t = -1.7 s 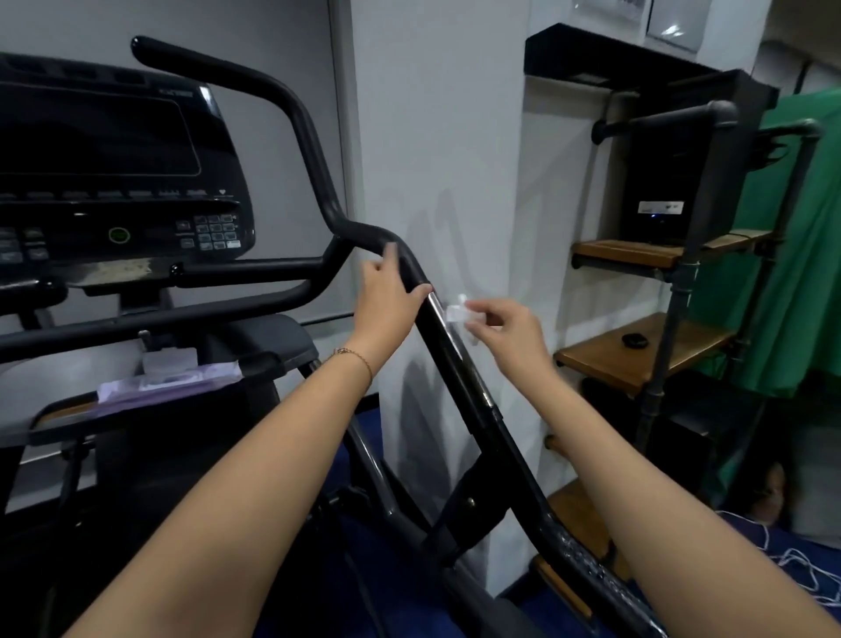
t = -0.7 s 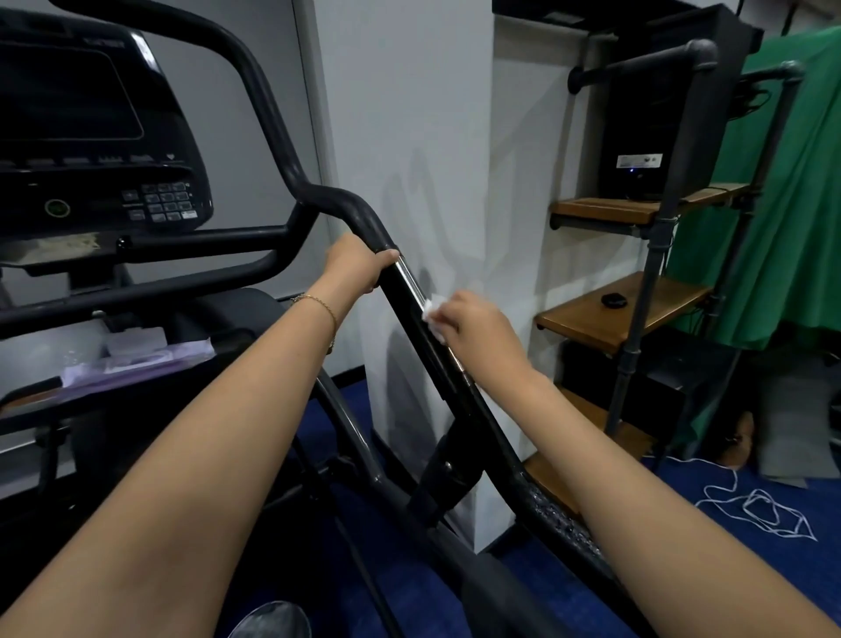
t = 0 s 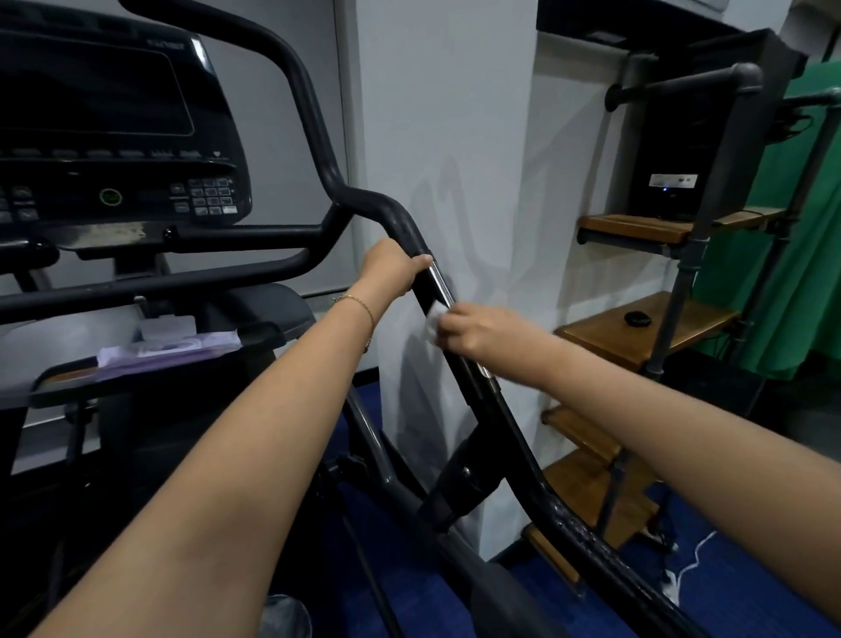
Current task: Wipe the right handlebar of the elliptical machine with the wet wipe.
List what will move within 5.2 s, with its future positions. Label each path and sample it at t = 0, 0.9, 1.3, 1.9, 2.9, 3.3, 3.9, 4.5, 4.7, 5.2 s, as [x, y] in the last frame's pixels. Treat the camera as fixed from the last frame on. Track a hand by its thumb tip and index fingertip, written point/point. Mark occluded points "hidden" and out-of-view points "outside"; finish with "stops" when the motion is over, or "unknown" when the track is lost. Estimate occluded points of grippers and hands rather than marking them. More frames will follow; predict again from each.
white wet wipe: [436, 318] [425, 292] [461, 338] [454, 317] [426, 241] [432, 246] [441, 252] [402, 233] [411, 281] [457, 318]
left hand: [430, 254]/[418, 269] [430, 278]/[425, 284] [456, 341]/[463, 332] [450, 325]/[457, 316] [450, 281]/[450, 282] [504, 392]/[492, 386] [435, 258]/[434, 259] [401, 230]/[401, 228] [409, 287]/[411, 277] [458, 314]/[456, 313]
right hand: [459, 340]/[455, 350] [473, 362]/[479, 330] [471, 398]/[474, 376] [473, 396]/[473, 374] [487, 402]/[496, 358] [491, 410]/[524, 367] [481, 403]/[492, 383] [482, 403]/[494, 380] [480, 409]/[493, 386] [482, 409]/[498, 397]

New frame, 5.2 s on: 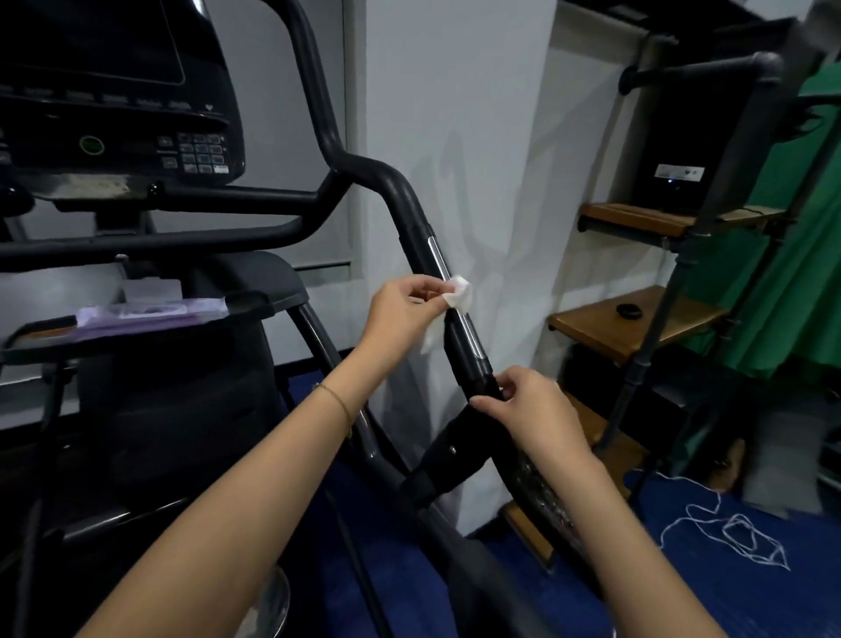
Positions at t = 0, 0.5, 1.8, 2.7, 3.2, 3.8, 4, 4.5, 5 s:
white wet wipe: [455, 296] [525, 385] [484, 420] [484, 439] [510, 497] [527, 519] [531, 508] [542, 541] [543, 540]
left hand: [456, 292]/[454, 291] [521, 349]/[517, 351] [466, 334]/[429, 308] [466, 331]/[429, 309] [467, 330]/[427, 309] [497, 398]/[477, 396] [502, 411]/[477, 399] [501, 414]/[478, 407] [496, 410]/[466, 402]
right hand: [474, 390]/[490, 379] [521, 357]/[517, 339] [492, 400]/[489, 376] [484, 415]/[512, 416] [496, 474]/[545, 473] [517, 500]/[558, 488] [507, 495]/[555, 487] [534, 521]/[586, 520] [537, 516]/[582, 508]

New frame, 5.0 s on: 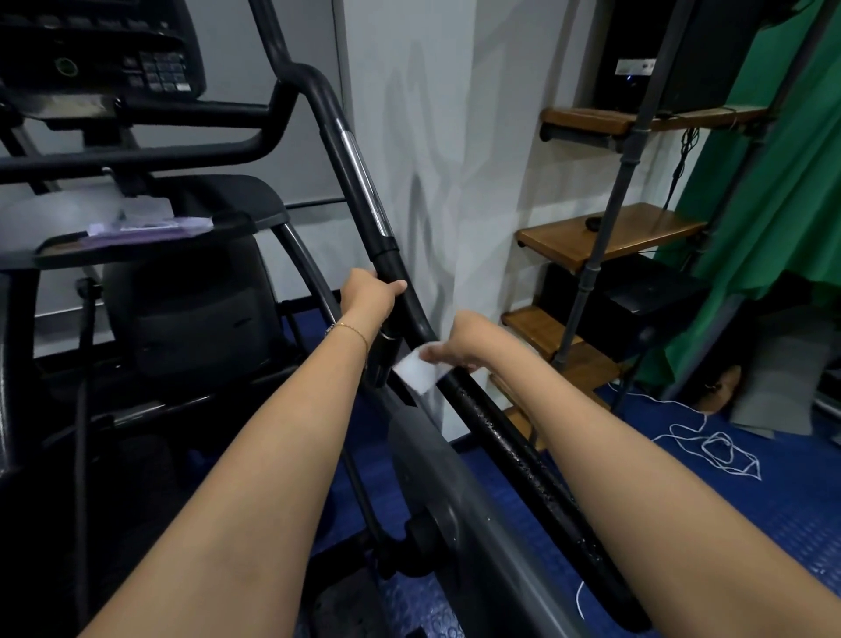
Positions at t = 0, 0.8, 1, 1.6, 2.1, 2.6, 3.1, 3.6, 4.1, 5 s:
white wet wipe: [420, 370] [455, 374] [449, 380] [472, 384] [495, 411] [489, 447] [504, 436] [523, 460] [522, 461] [562, 516]
left hand: [404, 282]/[386, 281] [451, 346]/[467, 364] [449, 358]/[452, 362] [465, 382]/[475, 375] [480, 405]/[495, 400] [443, 378]/[419, 367] [460, 387]/[456, 389] [458, 388]/[455, 385] [461, 388]/[457, 386] [464, 387]/[454, 378]
right hand: [417, 352]/[455, 348] [451, 358]/[456, 335] [461, 374]/[460, 350] [539, 428]/[504, 422] [534, 426]/[513, 425] [495, 425]/[494, 413] [501, 441]/[515, 448] [519, 454]/[538, 462] [510, 464]/[553, 475] [552, 509]/[601, 529]

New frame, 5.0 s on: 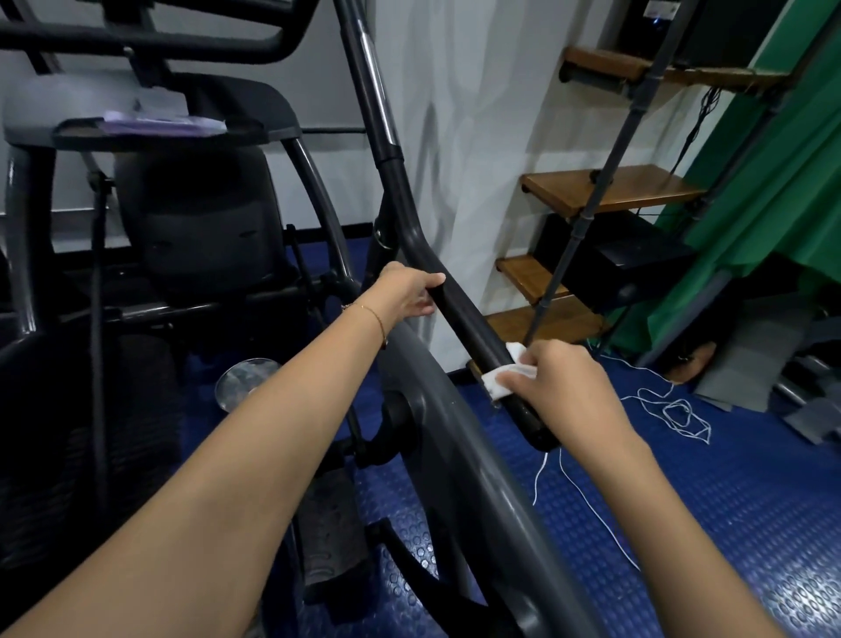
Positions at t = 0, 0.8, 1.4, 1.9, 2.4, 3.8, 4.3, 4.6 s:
white wet wipe: [506, 374] [518, 366] [546, 401] [478, 347] [464, 368] [493, 358] [486, 349] [480, 348]
left hand: [445, 282]/[437, 275] [506, 377]/[526, 368] [522, 399]/[546, 395] [454, 357]/[484, 338] [470, 361]/[470, 357] [494, 388]/[506, 378] [513, 374]/[505, 350] [492, 378]/[489, 351]
right hand: [499, 369]/[533, 383] [528, 350]/[498, 337] [534, 353]/[500, 336] [524, 336]/[494, 321] [450, 303]/[445, 280] stops

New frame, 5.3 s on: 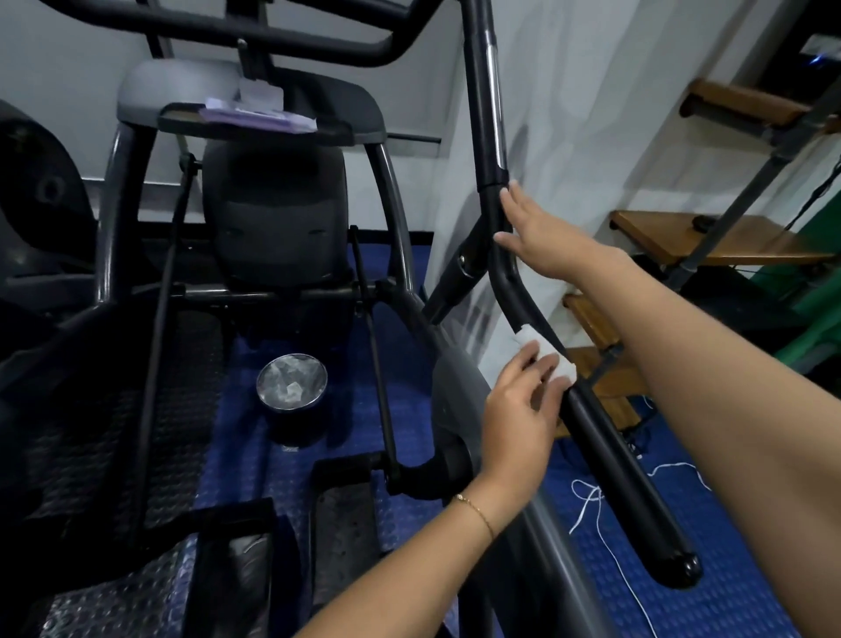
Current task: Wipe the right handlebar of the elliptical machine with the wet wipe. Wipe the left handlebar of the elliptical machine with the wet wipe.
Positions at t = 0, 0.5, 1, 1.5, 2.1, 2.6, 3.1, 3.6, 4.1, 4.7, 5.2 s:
white wet wipe: [545, 355] [521, 335] [518, 339] [577, 474] [516, 299] [555, 329] [464, 223] [275, 162] [154, 123] [124, 87] [104, 80]
left hand: [562, 376]/[558, 354] [526, 320]/[527, 333] [526, 322]/[526, 338] [576, 441]/[614, 459] [533, 318]/[532, 300] [553, 335]/[556, 334] [462, 208]/[476, 211] [275, 123]/[300, 142] [152, 113]/[163, 98] [125, 44]/[129, 42] [31, 10]/[52, 16]
right hand: [496, 233]/[505, 186] [494, 254]/[493, 191] [493, 250]/[493, 193] [493, 250]/[494, 191] [491, 243]/[491, 192] [526, 228]/[493, 195] [517, 164]/[505, 149] [293, 144]/[289, 109] [165, 91]/[155, 58] [162, 55]/[171, 48] [138, 61]/[124, 60]

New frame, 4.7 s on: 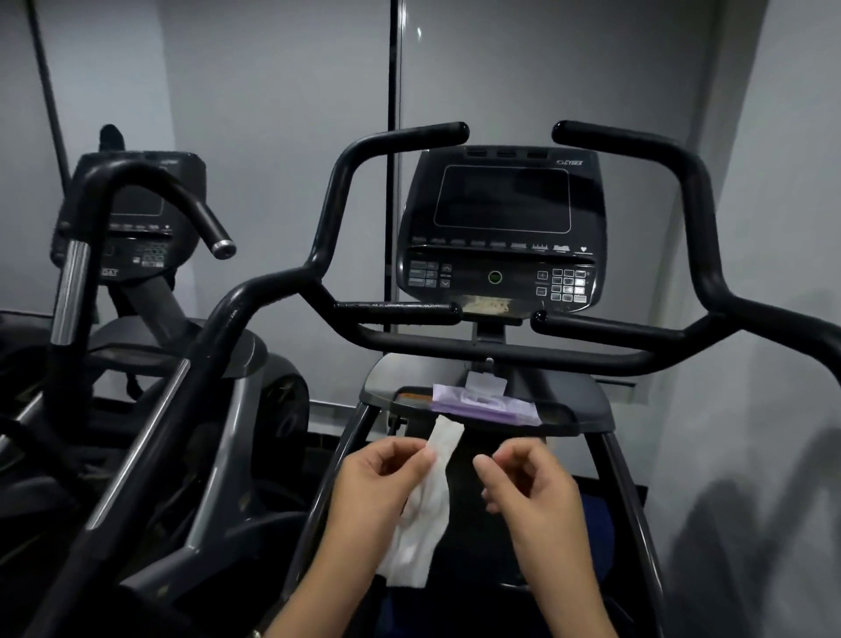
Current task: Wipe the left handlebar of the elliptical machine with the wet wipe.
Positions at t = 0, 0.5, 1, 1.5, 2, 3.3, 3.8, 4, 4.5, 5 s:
white wet wipe: [423, 502] [409, 500] [406, 494] [429, 385] [421, 306] [373, 305] [352, 302] [335, 298] [376, 333] [419, 336]
left hand: [434, 452]/[439, 451] [366, 433]/[381, 437] [376, 461]/[367, 430] [412, 366]/[415, 376] [309, 287]/[310, 277] [299, 289]/[306, 285] stops
right hand: [469, 465]/[483, 462] [444, 472]/[431, 474] [438, 457]/[442, 449] [431, 380]/[426, 369] [433, 310]/[426, 280] [366, 324]/[370, 292] [336, 317]/[346, 300] [340, 306]/[340, 313] [380, 334]/[376, 330] [419, 336]/[422, 323]

